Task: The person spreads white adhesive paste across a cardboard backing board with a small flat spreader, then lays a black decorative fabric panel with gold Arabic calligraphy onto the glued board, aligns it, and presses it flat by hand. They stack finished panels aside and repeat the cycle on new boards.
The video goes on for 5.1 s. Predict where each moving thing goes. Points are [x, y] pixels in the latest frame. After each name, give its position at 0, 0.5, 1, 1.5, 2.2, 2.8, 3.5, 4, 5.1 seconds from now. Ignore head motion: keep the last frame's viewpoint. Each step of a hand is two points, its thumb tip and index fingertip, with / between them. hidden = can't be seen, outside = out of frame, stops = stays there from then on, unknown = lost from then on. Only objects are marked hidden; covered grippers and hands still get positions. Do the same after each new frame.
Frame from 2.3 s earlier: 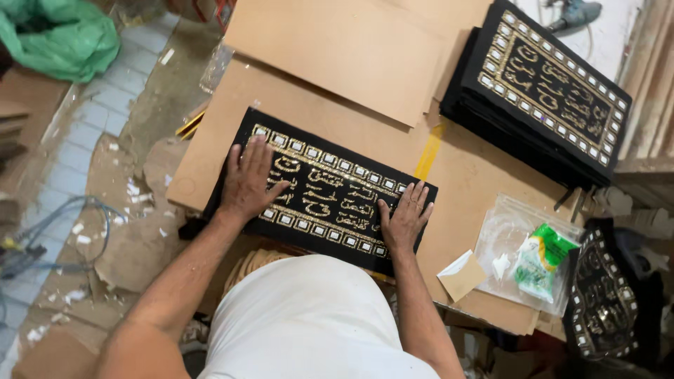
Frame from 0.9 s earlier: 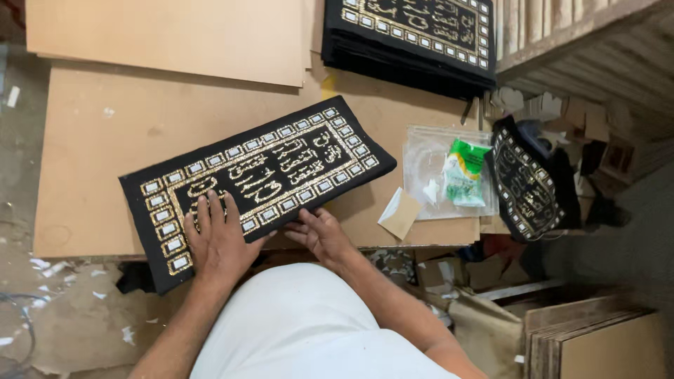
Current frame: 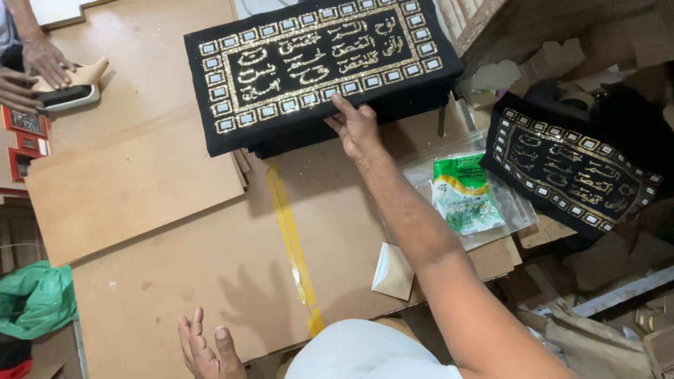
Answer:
black fabric panel with gold calligraphy: [321, 63] [325, 65] [338, 67] [333, 63] hidden hidden hidden hidden hidden
rectangular cardboard backing board: [137, 189] [137, 189] [137, 189] [130, 184] [180, 222] [260, 302] [265, 312] [283, 307] [281, 322]
small flat cardboard spreader: [393, 272] [393, 272] [393, 272] [393, 272] [398, 279] [432, 257] [417, 289] [301, 356] outside
left hand: [223, 324]/[198, 311] [224, 132]/[197, 123] [256, 75]/[257, 88] [233, 178]/[185, 153] [193, 261]/[188, 247] [304, 345]/[281, 313] [309, 357]/[289, 328] [189, 353]/[187, 326] [200, 349]/[193, 318]
right hand: [336, 96]/[338, 94] [430, 73]/[445, 62] [434, 31]/[432, 57] [440, 162]/[446, 158] [393, 283]/[411, 287] [453, 275]/[442, 257] [427, 301]/[423, 293] [303, 375]/[304, 365] outside

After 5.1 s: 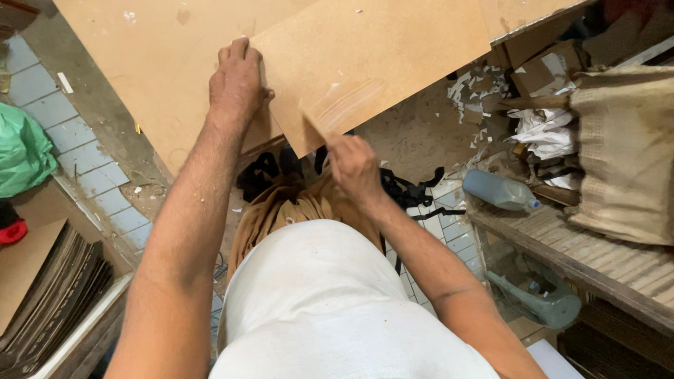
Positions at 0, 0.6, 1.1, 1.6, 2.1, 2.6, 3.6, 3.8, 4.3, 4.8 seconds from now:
rectangular cardboard backing board: [363, 58] [367, 54] [324, 53] [317, 54] [313, 51] [309, 41] [321, 54] [317, 50] [327, 53] [340, 40]
small flat cardboard spreader: [315, 132] [340, 138] [416, 121] [352, 167] [339, 137] [349, 148] outside outside outside [395, 107]
left hand: [272, 96]/[254, 53] [275, 111]/[253, 77] [296, 119]/[279, 121] [288, 108]/[268, 52] [284, 106]/[267, 51] [283, 99]/[269, 50] [276, 105]/[247, 86] [276, 104]/[245, 84] [276, 109]/[249, 90] [251, 110]/[217, 46]
right hand: [327, 148]/[325, 139] [359, 151]/[348, 144] [419, 139]/[419, 130] [371, 183]/[362, 167] [359, 147]/[353, 139] [366, 161]/[364, 160] outside outside [533, 12]/[515, 11] [408, 121]/[395, 104]

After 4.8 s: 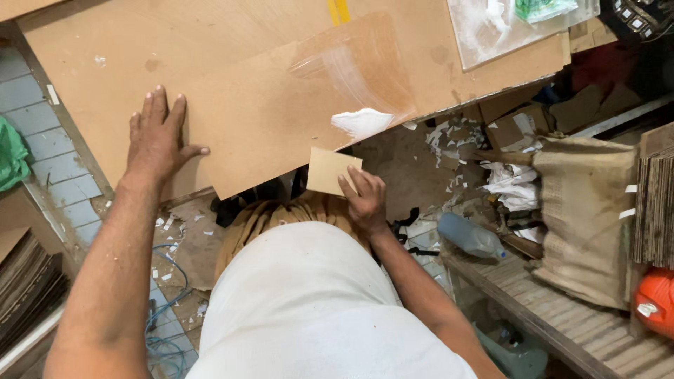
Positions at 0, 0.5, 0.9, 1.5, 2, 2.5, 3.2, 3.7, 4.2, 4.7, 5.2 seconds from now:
rectangular cardboard backing board: [300, 100] [296, 105] [293, 106] [295, 103] [297, 107] [294, 103] [293, 126] [292, 110] [286, 82] [289, 81] [326, 95]
small flat cardboard spreader: [334, 172] [306, 143] [211, 187] [277, 98] [257, 94] [261, 188] [330, 172] [352, 170] [282, 182] [377, 184] [433, 109]
left hand: [208, 156]/[180, 97] [214, 159]/[187, 100] [214, 156]/[187, 97] [199, 138]/[192, 98] [199, 137]/[192, 98] [197, 137]/[188, 97] [252, 162]/[244, 130] [255, 162]/[244, 115] [246, 144]/[246, 113] [266, 173]/[278, 140] [265, 171]/[214, 126]
right hand: [353, 181]/[340, 166] [321, 159]/[321, 150] [244, 203]/[237, 195] [285, 110]/[291, 124] [268, 97]/[272, 91] [283, 194]/[277, 190] [340, 185]/[340, 168] [353, 194]/[356, 181] [301, 190]/[297, 181] [386, 196]/[381, 186] [442, 121]/[433, 117]

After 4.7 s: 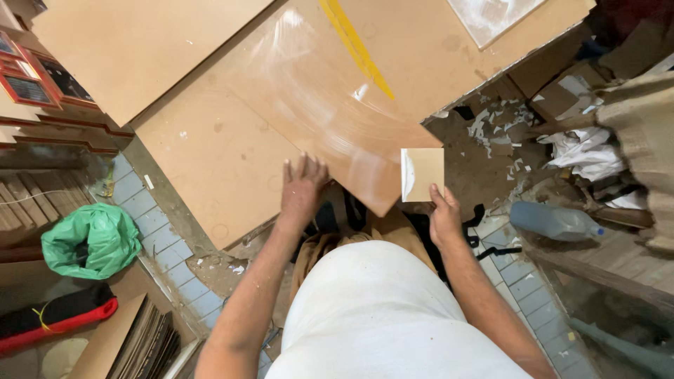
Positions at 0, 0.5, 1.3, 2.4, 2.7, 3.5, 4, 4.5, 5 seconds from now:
black fabric panel with gold calligraphy: outside outside outside outside outside outside outside outside [549, 48]
rectangular cardboard backing board: [321, 111] [354, 113] [342, 117] [314, 122] stops
small flat cardboard spreader: [422, 175] [453, 93] [381, 166] [478, 45] [483, 39] [470, 43] stops
left hand: [320, 192]/[324, 161] [318, 189]/[271, 162] [313, 198]/[278, 183] [352, 118]/[350, 107] [395, 98]/[390, 92] [469, 88]/[462, 83] [484, 40]/[466, 45] outside outside
right hand: [434, 185]/[427, 178] [470, 100]/[460, 100] [401, 163]/[399, 159] [470, 69]/[471, 65] [470, 61]/[466, 64] outside outside outside [604, 52]/[609, 36]

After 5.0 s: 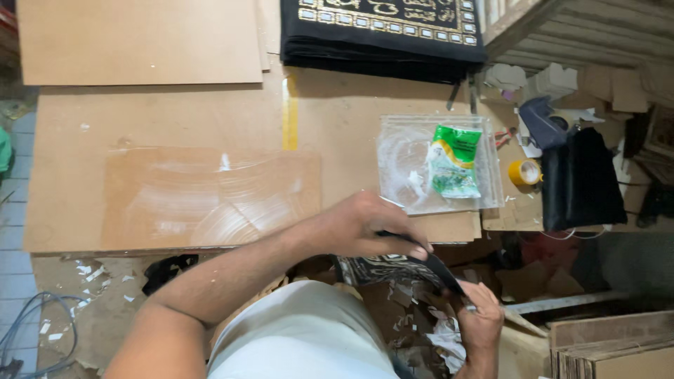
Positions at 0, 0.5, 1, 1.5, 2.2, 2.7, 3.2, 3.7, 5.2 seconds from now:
black fabric panel with gold calligraphy: [400, 268] [189, 279] [159, 269] [191, 192] [178, 179] [180, 183] [184, 189] [181, 187] [157, 153]
rectangular cardboard backing board: [213, 198] [213, 198] [213, 198] hidden hidden hidden hidden hidden [196, 173]
left hand: [413, 257]/[424, 248] [109, 244]/[105, 233] [33, 254]/[27, 250] [110, 154]/[106, 153] [97, 148]/[93, 145] [96, 147]/[93, 150] [99, 152]/[98, 154] [92, 151]/[97, 159] [37, 147]/[57, 145]
right hand: [448, 292]/[455, 283] [385, 295]/[380, 283] [342, 248]/[342, 242] [317, 156]/[322, 155] [322, 159]/[327, 156] [323, 160]/[326, 161] [325, 165]/[323, 167] [324, 175]/[325, 178] [337, 145]/[321, 142]

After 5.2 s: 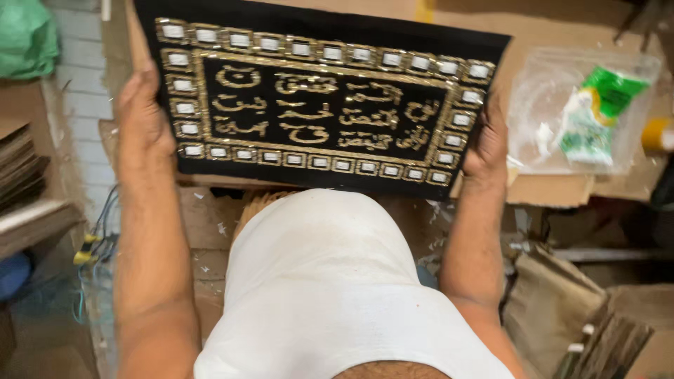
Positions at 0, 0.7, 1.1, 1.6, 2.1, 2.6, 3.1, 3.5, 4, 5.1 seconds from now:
black fabric panel with gold calligraphy: [321, 105] [325, 95] [301, 87] [302, 96] [307, 107] [306, 110] [305, 112] [306, 112] [309, 102] [313, 148]
rectangular cardboard backing board: [321, 111] [322, 104] [301, 92] hidden hidden hidden hidden hidden hidden hidden
left hand: [148, 65]/[164, 60] [154, 68]/[160, 64] [149, 75]/[153, 75] [156, 73]/[158, 74] [263, 120]/[221, 80] [296, 129]/[276, 82] [296, 123]/[274, 79] [243, 98]/[212, 50] [261, 104]/[235, 66] [295, 206]/[274, 159]
right hand: [495, 91]/[471, 82] [512, 87]/[476, 83] [471, 113]/[452, 108] [458, 129]/[439, 123] [372, 134]/[407, 103] [317, 145]/[338, 89] [316, 135]/[343, 81] [392, 89]/[435, 47] [386, 105]/[414, 72] [358, 226]/[364, 221]

